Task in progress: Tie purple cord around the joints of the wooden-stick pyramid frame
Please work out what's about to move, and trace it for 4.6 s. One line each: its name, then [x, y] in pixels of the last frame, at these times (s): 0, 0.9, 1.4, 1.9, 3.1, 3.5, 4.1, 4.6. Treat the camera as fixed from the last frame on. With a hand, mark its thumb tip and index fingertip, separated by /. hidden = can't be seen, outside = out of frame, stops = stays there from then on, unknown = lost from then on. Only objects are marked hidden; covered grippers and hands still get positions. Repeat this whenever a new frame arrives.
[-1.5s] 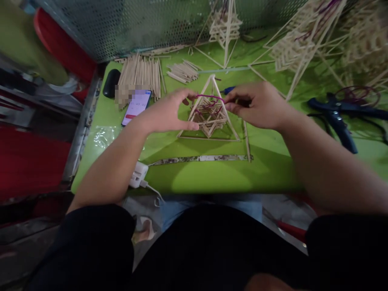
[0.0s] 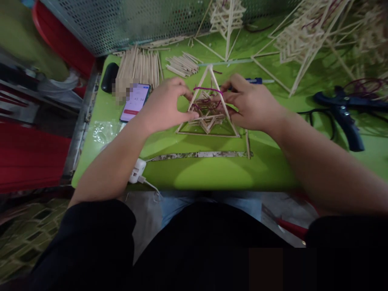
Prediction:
left hand: [199, 117]/[191, 104] [199, 118]/[193, 106] [203, 111]/[195, 106] [206, 104]/[197, 102] [202, 119]/[196, 105] [202, 119]/[197, 105] [199, 121]/[196, 106] [198, 121]/[196, 104]

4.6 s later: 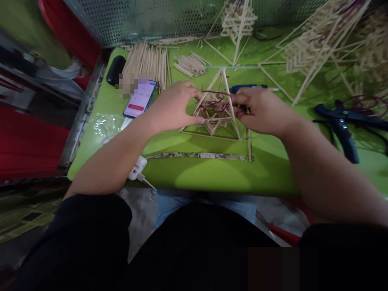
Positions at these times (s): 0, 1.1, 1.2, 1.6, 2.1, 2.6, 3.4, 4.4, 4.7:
left hand: [203, 121]/[202, 105] [204, 120]/[203, 104] [205, 120]/[203, 103] [204, 120]/[204, 102] [206, 121]/[205, 102] [209, 116]/[200, 104] [206, 118]/[201, 105] stops

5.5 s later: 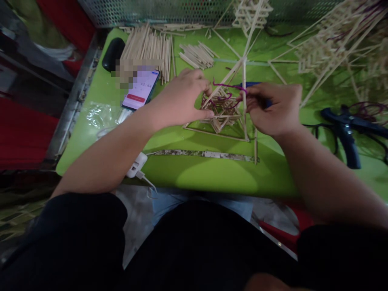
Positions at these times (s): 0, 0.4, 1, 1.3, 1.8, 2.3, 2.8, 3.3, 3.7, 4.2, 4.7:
right hand: [239, 103]/[236, 98] [234, 103]/[235, 98] [233, 111]/[232, 97] [233, 109]/[236, 96] [240, 99]/[251, 83] [244, 90]/[260, 80] [238, 103]/[260, 78] [236, 104]/[257, 79] [235, 103]/[251, 83] [233, 100]/[251, 83] [231, 105]/[254, 84]

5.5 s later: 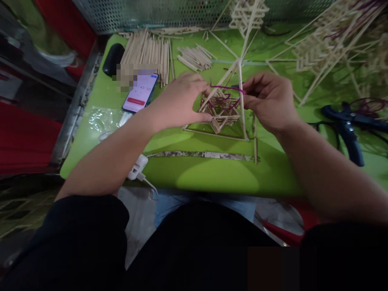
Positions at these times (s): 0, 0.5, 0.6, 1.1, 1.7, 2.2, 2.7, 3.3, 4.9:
left hand: [213, 120]/[210, 103] [212, 120]/[211, 101] [213, 120]/[210, 102] [214, 119]/[211, 103] [212, 118]/[209, 100] [212, 119]/[210, 100] [212, 118]/[210, 99] [212, 119]/[211, 99] [208, 124]/[210, 91]
right hand: [229, 102]/[241, 90] [234, 93]/[240, 91] [234, 92]/[239, 91] [228, 101]/[238, 89] [231, 97]/[241, 84] [239, 95]/[239, 89] [226, 102]/[240, 82] [230, 95]/[236, 80] [226, 100]/[230, 90]

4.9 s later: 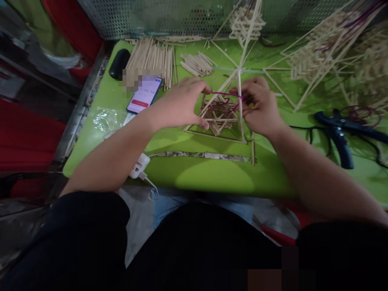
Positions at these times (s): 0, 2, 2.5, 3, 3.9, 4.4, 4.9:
left hand: [208, 126]/[211, 96] [192, 100]/[200, 100] [201, 102]/[206, 105] [205, 101]/[208, 104] [216, 97]/[224, 95] [207, 93]/[213, 95] [206, 100]/[204, 102]

